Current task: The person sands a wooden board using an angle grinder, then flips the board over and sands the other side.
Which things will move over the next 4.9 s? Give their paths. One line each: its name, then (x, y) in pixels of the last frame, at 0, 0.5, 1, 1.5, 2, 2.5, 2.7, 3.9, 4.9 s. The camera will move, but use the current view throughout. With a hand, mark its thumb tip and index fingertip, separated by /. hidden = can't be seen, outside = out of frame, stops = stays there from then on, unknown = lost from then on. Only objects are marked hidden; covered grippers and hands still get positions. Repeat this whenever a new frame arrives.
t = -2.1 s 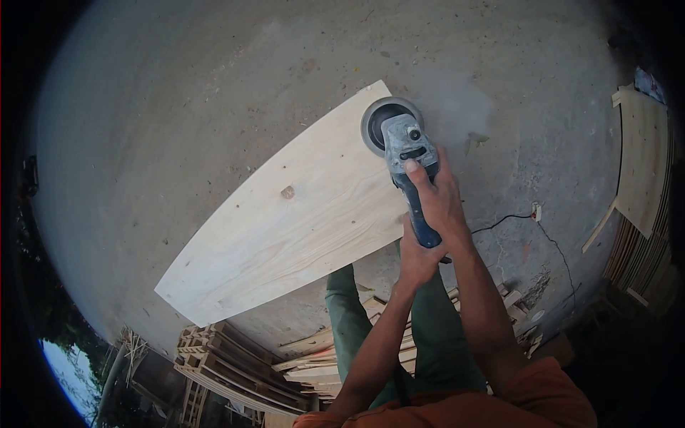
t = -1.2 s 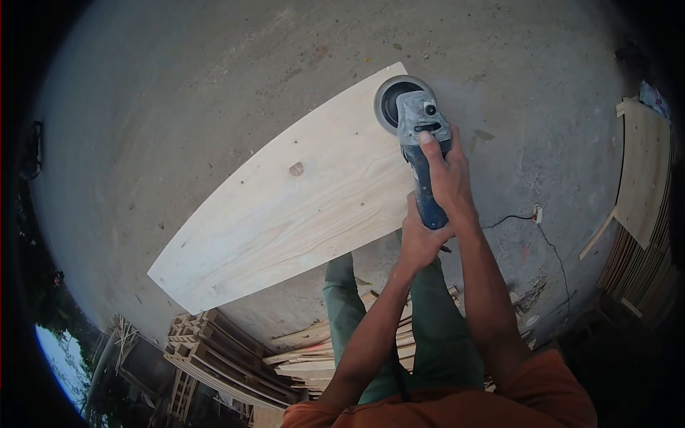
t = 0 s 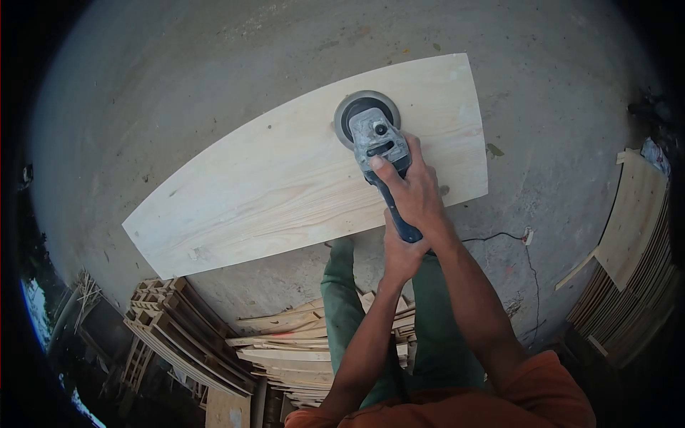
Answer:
left hand: (439, 228)/(409, 206) (489, 222)/(461, 198) (474, 223)/(446, 200) (424, 242)/(398, 217) (467, 222)/(438, 200) (447, 234)/(417, 210) (445, 242)/(417, 216) (449, 231)/(420, 203) (365, 252)/(339, 227)
right hand: (378, 156)/(403, 135) (464, 140)/(470, 130) (441, 137)/(450, 124) (370, 167)/(395, 146) (421, 147)/(431, 130) (386, 163)/(406, 141) (390, 170)/(408, 149) (385, 158)/(409, 136) (287, 197)/(314, 172)

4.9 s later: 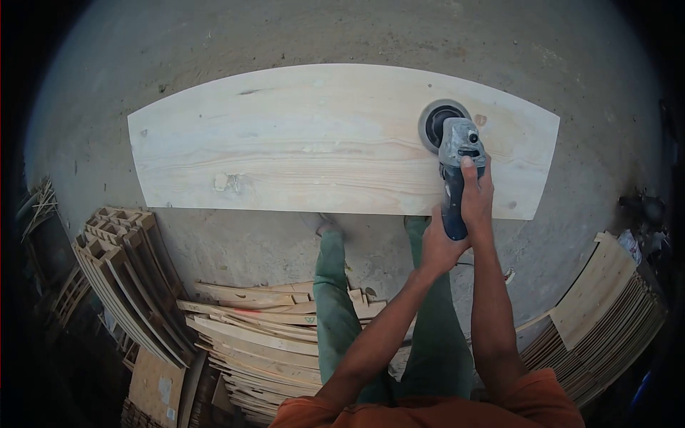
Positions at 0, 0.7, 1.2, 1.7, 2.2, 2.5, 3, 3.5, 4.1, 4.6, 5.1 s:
left hand: (474, 233)/(447, 205) (487, 233)/(463, 208) (398, 225)/(372, 202) (453, 224)/(425, 197) (494, 222)/(470, 198) (505, 238)/(483, 208) (397, 222)/(372, 198) (387, 232)/(364, 208) (453, 247)/(432, 217) (303, 226)/(285, 201) (356, 240)/(339, 211)
right hand: (464, 155)/(468, 147) (491, 161)/(490, 153) (346, 147)/(376, 133) (437, 138)/(446, 134) (488, 145)/(488, 141) (521, 164)/(514, 161) (348, 136)/(377, 128) (342, 150)/(372, 139) (459, 165)/(462, 161) (238, 152)/(281, 137) (325, 154)/(352, 148)

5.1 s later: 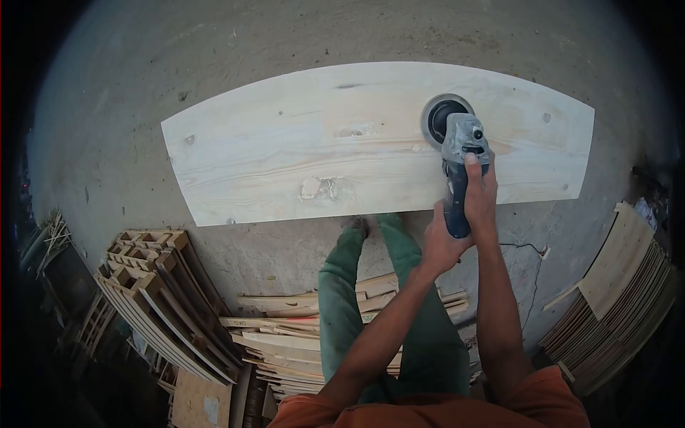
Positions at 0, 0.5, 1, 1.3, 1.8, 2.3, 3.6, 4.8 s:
left hand: (477, 232)/(452, 207) (421, 234)/(393, 209) (406, 233)/(381, 209) (464, 229)/(435, 204) (449, 232)/(421, 207) (303, 232)/(285, 208) (392, 247)/(368, 215) (314, 245)/(299, 217)
right hand: (466, 155)/(469, 147) (371, 159)/(393, 142) (356, 160)/(382, 145) (444, 150)/(452, 141) (420, 152)/(431, 142) (236, 163)/(274, 146) (359, 160)/(380, 152) (256, 179)/(292, 160)

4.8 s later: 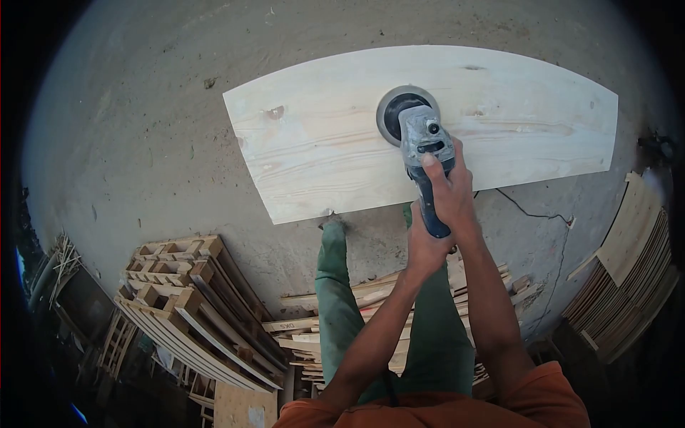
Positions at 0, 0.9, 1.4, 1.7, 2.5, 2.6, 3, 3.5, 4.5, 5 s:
left hand: (462, 223)/(432, 197) (346, 239)/(325, 215) (374, 243)/(348, 215) (365, 233)/(340, 208) (352, 230)/(328, 206) (366, 233)/(342, 207) (349, 230)/(324, 205) (315, 244)/(297, 220) (312, 220)/(295, 196) (332, 238)/(311, 209)
right hand: (424, 154)/(439, 136) (274, 172)/(310, 153) (304, 172)/(337, 153) (289, 162)/(325, 144) (278, 164)/(317, 142) (299, 161)/(338, 141) (270, 165)/(308, 141) (240, 188)/(274, 164) (228, 149)/(276, 133) (250, 176)/(293, 152)

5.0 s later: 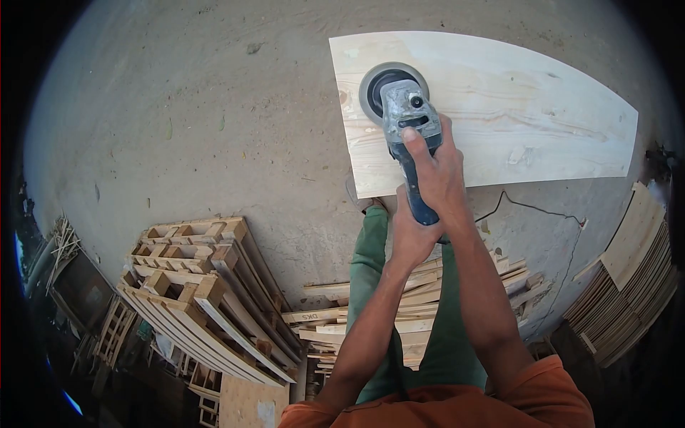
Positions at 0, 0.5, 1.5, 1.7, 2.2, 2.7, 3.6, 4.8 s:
left hand: (452, 212)/(420, 182) (473, 204)/(441, 177) (487, 211)/(459, 187) (486, 225)/(457, 199) (433, 242)/(405, 219) (426, 251)/(402, 227) (429, 245)/(400, 220) (478, 238)/(451, 211)
right hand: (406, 128)/(423, 116) (434, 118)/(444, 111) (467, 130)/(474, 122) (473, 142)/(475, 134) (378, 179)/(401, 158) (369, 198)/(395, 169) (375, 192)/(401, 161) (459, 175)/(464, 155)

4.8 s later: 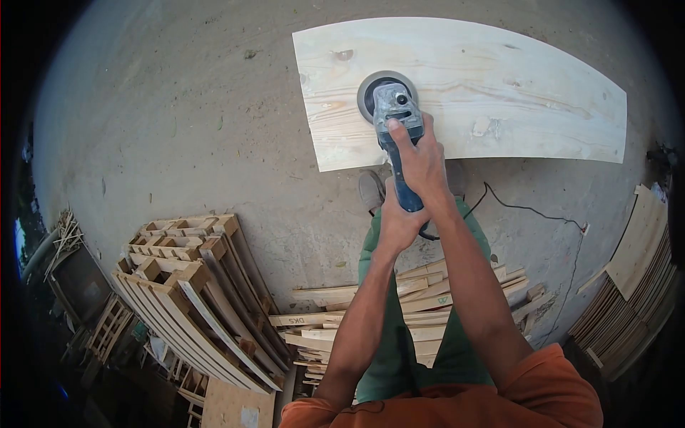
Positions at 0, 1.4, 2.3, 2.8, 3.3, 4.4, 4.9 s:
left hand: (437, 202)/(409, 178) (499, 192)/(474, 171) (501, 190)/(475, 165) (523, 195)/(497, 171) (522, 191)/(496, 169) (537, 191)/(512, 168) (537, 185)/(513, 161)
right hand: (391, 120)/(411, 117) (474, 115)/(478, 113) (483, 113)/(485, 110) (507, 120)/(506, 117) (507, 112)/(504, 113) (533, 117)/(527, 116) (520, 115)/(517, 113)

